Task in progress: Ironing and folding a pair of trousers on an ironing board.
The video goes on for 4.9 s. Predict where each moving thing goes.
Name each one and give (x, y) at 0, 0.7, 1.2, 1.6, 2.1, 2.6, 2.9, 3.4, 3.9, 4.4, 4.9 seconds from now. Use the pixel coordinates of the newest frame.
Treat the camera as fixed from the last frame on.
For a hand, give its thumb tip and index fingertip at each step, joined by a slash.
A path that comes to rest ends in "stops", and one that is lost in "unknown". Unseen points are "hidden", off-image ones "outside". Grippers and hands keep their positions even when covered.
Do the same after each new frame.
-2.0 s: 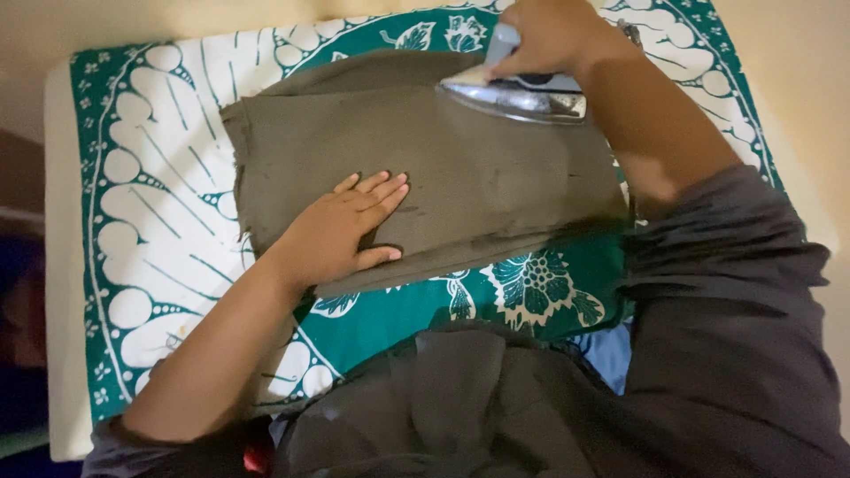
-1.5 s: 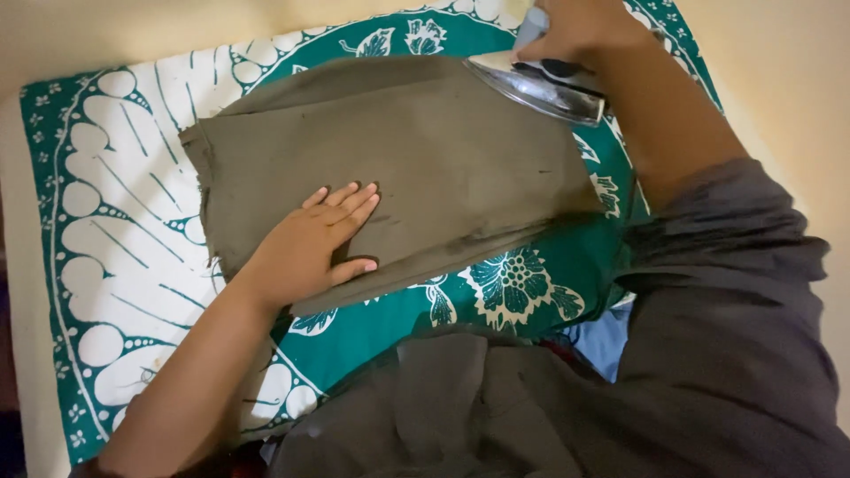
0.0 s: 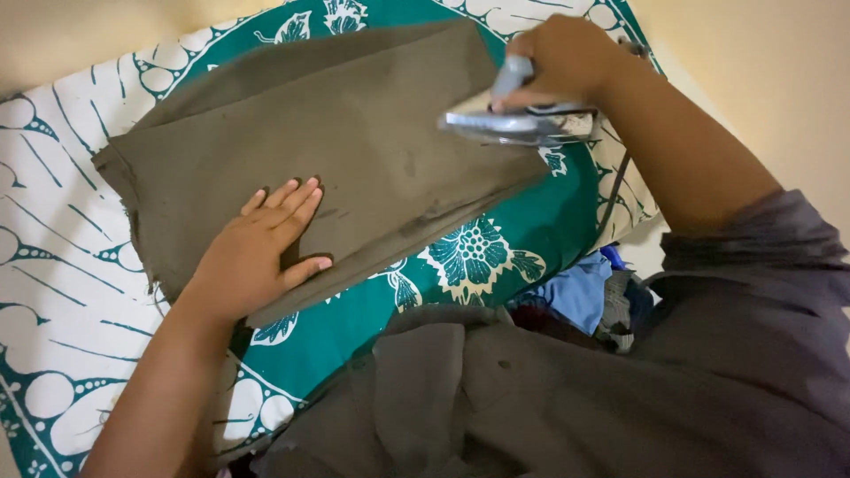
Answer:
silver and grey clothes iron: (521, 117) (508, 158) (498, 156) (466, 185) (386, 195) (435, 176) (478, 147) (590, 42) (611, 9) outside (366, 118)
left hand: (329, 264)/(319, 190) (319, 263)/(310, 189) (315, 262)/(302, 189) (318, 265)/(296, 187) (329, 268)/(285, 180) (325, 268)/(281, 176) (325, 266)/(285, 174) (330, 261)/(295, 170) (327, 263)/(291, 175) (326, 262)/(296, 175) (322, 244)/(287, 166)
right hand: (498, 109)/(520, 72) (501, 161)/(520, 120) (501, 159)/(518, 112) (470, 190)/(483, 144) (372, 196)/(376, 162) (429, 170)/(436, 137) (475, 150)/(492, 105) (569, 30)/outside unknown

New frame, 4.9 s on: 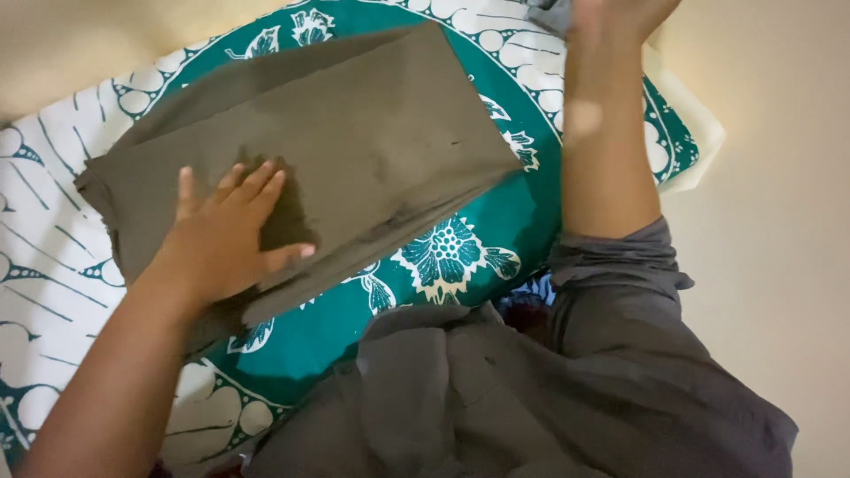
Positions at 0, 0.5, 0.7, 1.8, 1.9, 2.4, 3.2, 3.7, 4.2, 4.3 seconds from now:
olive-brown trousers: (303, 173) (303, 173) (299, 175) (220, 265) (198, 272) (171, 280) (162, 267) (146, 260) (175, 257) (177, 256)
left hand: (309, 252)/(279, 176) (365, 210)/(343, 150) (350, 193)/(336, 154) (196, 202)/(199, 176) (140, 237)/(138, 200) (48, 333)/(46, 295) (85, 298)/(63, 281) (184, 292)/(116, 219) (336, 323)/(328, 256) (338, 323)/(328, 255)

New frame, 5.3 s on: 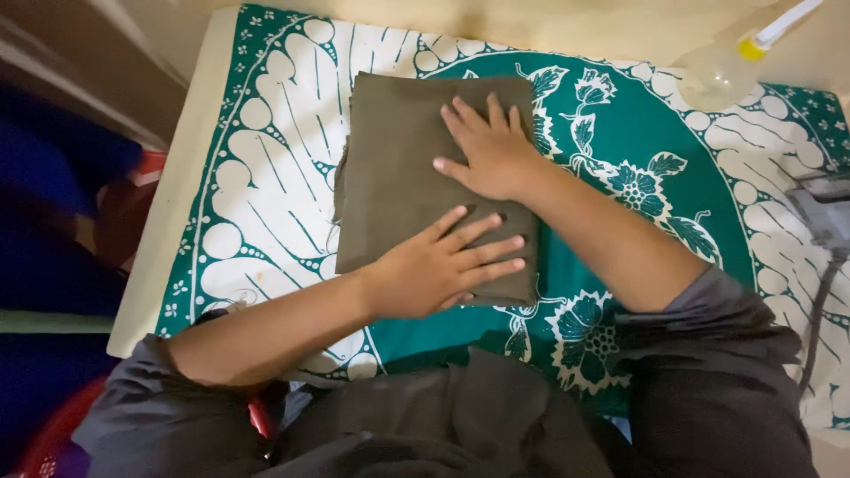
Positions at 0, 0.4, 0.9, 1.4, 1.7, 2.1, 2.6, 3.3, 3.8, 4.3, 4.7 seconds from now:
silver and grey clothes iron: (826, 206) (826, 206) (826, 206) (826, 206) (826, 206) (826, 206) (826, 206) (547, 220) (432, 227) (391, 259) (385, 268)
left hand: (473, 296)/(519, 264) (475, 327)/(520, 283) (473, 334)/(517, 286) (471, 334)/(517, 286) (470, 333)/(517, 287) (466, 326)/(514, 281) (409, 352)/(451, 305) (311, 210)/(325, 181) (321, 183)/(337, 179) (329, 195)/(344, 181) (332, 191)/(346, 179)
right hand: (437, 159)/(443, 108) (370, 137)/(356, 87) (437, 103)/(435, 51) (466, 99)/(472, 51) (448, 190)/(441, 135) (481, 177)/(471, 130) unknown

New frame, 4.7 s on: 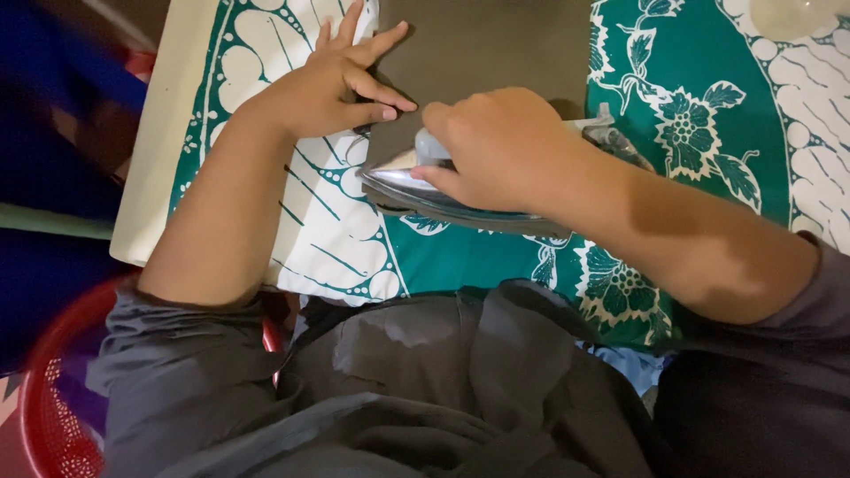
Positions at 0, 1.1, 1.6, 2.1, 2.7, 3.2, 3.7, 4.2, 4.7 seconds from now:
silver and grey clothes iron: (458, 186) (596, 200) (550, 107) (522, 51) (538, 8) outside outside (497, 54) (458, 48)
left hand: (394, 113)/(408, 99) (397, 115)/(421, 93) (483, 252)/(538, 208) (487, 252)/(533, 209) (487, 251)/(535, 206) (489, 251)/(535, 211) (487, 249)/(530, 211) (491, 255)/(538, 216) (492, 255)/(539, 219)
right hand: (417, 166)/(452, 133) (586, 199)/(614, 178) (530, 78)/(560, 41) (497, 21)/outside outside outside outside (477, 32)/outside (429, 32)/outside

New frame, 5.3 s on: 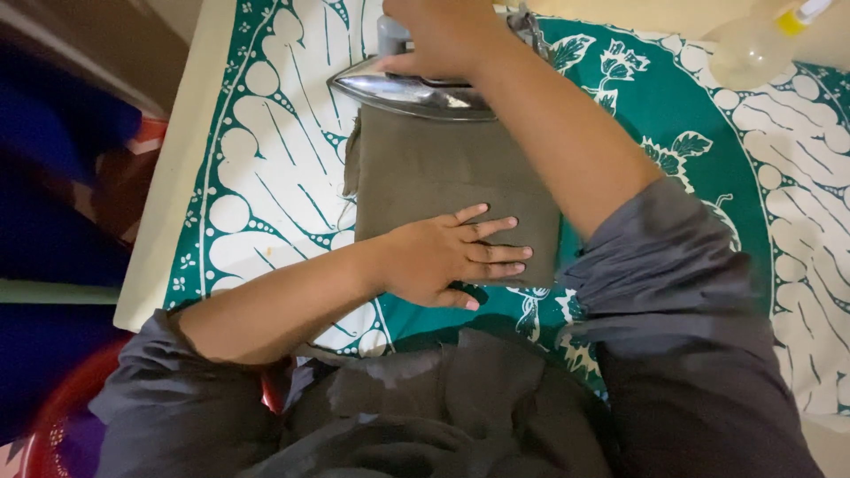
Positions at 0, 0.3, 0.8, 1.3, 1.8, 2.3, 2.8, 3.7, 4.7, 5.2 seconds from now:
silver and grey clothes iron: (414, 85) (425, 73) (462, 62) (546, 55) (583, 109) (626, 82) (540, 157) (426, 83) (553, 67) (674, 120)
right hand: (383, 63)/(394, 20) (392, 54)/(398, 6) (427, 29)/(448, 16) (512, 22)/(524, 22) (560, 87)/(578, 32) (601, 51)/(619, 33) (495, 128)/(513, 89) (393, 52)/(412, 11) (522, 34)/outside (660, 72)/(696, 45)

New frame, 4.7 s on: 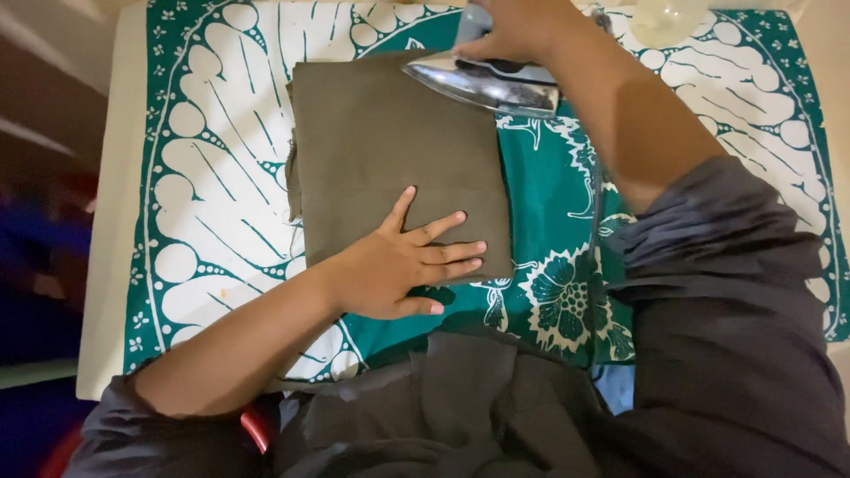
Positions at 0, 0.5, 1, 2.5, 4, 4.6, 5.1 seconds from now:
silver and grey clothes iron: (485, 77) (603, 110) hidden (675, 75) stops
olive-brown trousers: (398, 167) (398, 167) (398, 167) (353, 182) (342, 43) (435, 148) (434, 149)
left hand: (444, 309)/(475, 265) (448, 310)/(482, 264) (439, 318)/(487, 264) (266, 138)/(245, 144) (240, 105)/(250, 85) (332, 223)/(378, 210) (329, 254)/(372, 213)
right hand: (457, 50)/(475, 11) (588, 70)/(615, 42) unknown

